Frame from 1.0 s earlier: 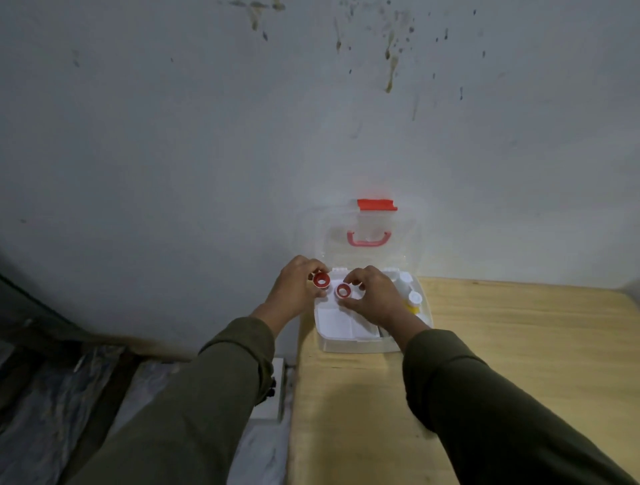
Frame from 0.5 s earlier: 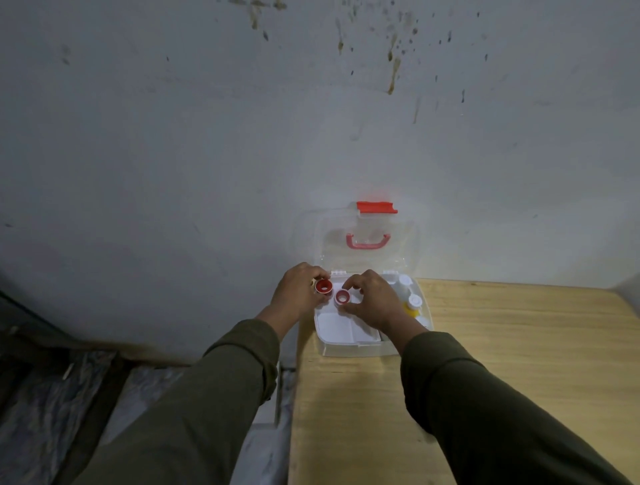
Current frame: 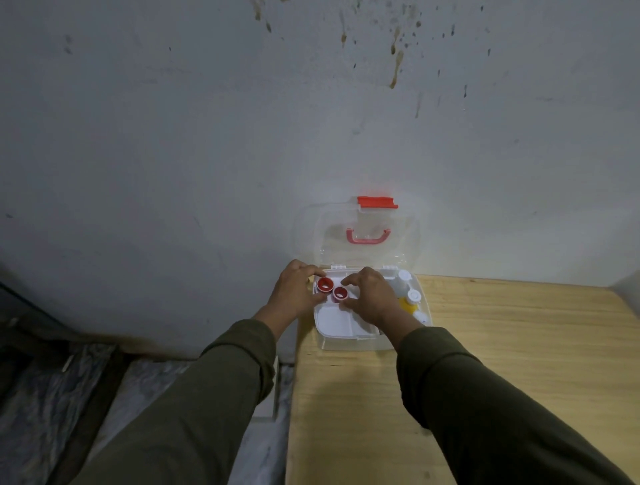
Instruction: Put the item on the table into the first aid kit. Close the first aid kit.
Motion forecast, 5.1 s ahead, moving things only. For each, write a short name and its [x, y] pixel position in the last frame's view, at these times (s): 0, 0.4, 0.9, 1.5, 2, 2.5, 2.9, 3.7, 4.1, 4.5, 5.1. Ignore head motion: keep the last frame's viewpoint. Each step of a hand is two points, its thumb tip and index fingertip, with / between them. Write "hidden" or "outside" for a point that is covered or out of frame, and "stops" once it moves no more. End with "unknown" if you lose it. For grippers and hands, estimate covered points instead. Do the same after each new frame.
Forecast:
short white bandage roll: hidden [432, 412] [432, 412] [430, 408] [431, 386] [406, 322] [341, 309] [331, 321] [331, 321] [331, 321] hidden
long white bandage roll: hidden [422, 365] [422, 365] [415, 364] [443, 343] [443, 305] [371, 289] [357, 301] stops
clear first aid kit lid with red handle and latch: [367, 233] [367, 233] [367, 233] [367, 233] [367, 233] [367, 233] [367, 233] [367, 233] [367, 233] [366, 235] [373, 285]
left hand: [328, 294]/[323, 272] [336, 288]/[326, 264] [401, 364]/[373, 338] [452, 426]/[421, 386] [447, 404]/[424, 361] [416, 340]/[408, 297] [347, 324]/[341, 291] [333, 301]/[328, 283] [337, 239]/[321, 206] [342, 225]/[330, 212] [351, 297]/[344, 288]
right hand: [340, 299]/[343, 279] [368, 287]/[370, 263] [439, 331]/[445, 307] [431, 390]/[424, 356] [456, 366]/[454, 332] [444, 322]/[455, 294] [365, 302]/[380, 275] [345, 295]/[365, 274] [382, 225]/[404, 203] [384, 210]/[401, 198] [403, 298]/[402, 283]

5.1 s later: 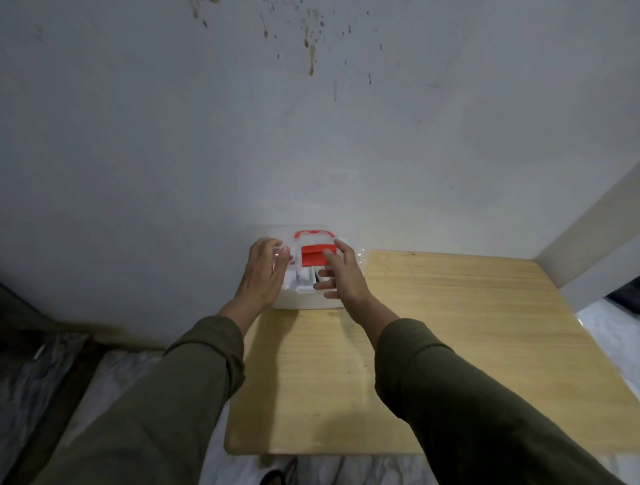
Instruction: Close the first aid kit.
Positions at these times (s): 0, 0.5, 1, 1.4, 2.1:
clear first aid kit lid with red handle and latch: [314, 248] [312, 259] [313, 263] [314, 251] [314, 245]
left hand: [284, 249]/[283, 245] [290, 268]/[279, 254] [297, 287]/[283, 248] [296, 271]/[284, 231] [299, 263]/[283, 219]
right hand: [327, 247]/[332, 240] [325, 271]/[328, 287] [313, 295]/[329, 255] [310, 272]/[326, 236] [314, 269]/[326, 226]

